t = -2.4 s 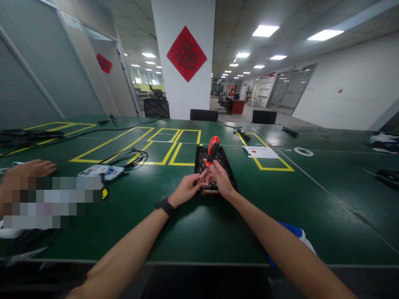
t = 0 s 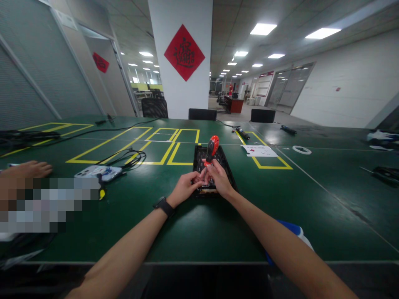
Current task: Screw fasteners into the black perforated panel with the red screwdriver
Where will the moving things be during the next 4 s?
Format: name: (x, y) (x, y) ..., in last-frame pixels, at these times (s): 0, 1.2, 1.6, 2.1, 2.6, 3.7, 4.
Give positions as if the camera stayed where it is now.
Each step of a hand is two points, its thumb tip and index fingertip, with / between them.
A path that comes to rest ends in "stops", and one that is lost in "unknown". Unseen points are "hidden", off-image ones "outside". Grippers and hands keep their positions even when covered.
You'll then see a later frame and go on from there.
red and black screwdriver: (211, 153) (233, 164) (229, 162) stops
left hand: (205, 183)/(202, 183) (195, 167)/(195, 161) stops
right hand: (210, 166)/(203, 161) (233, 170)/(238, 171) (224, 172)/(223, 174) (222, 174)/(223, 175) (221, 175)/(222, 176) (215, 183)/(213, 183) (215, 185)/(213, 186)

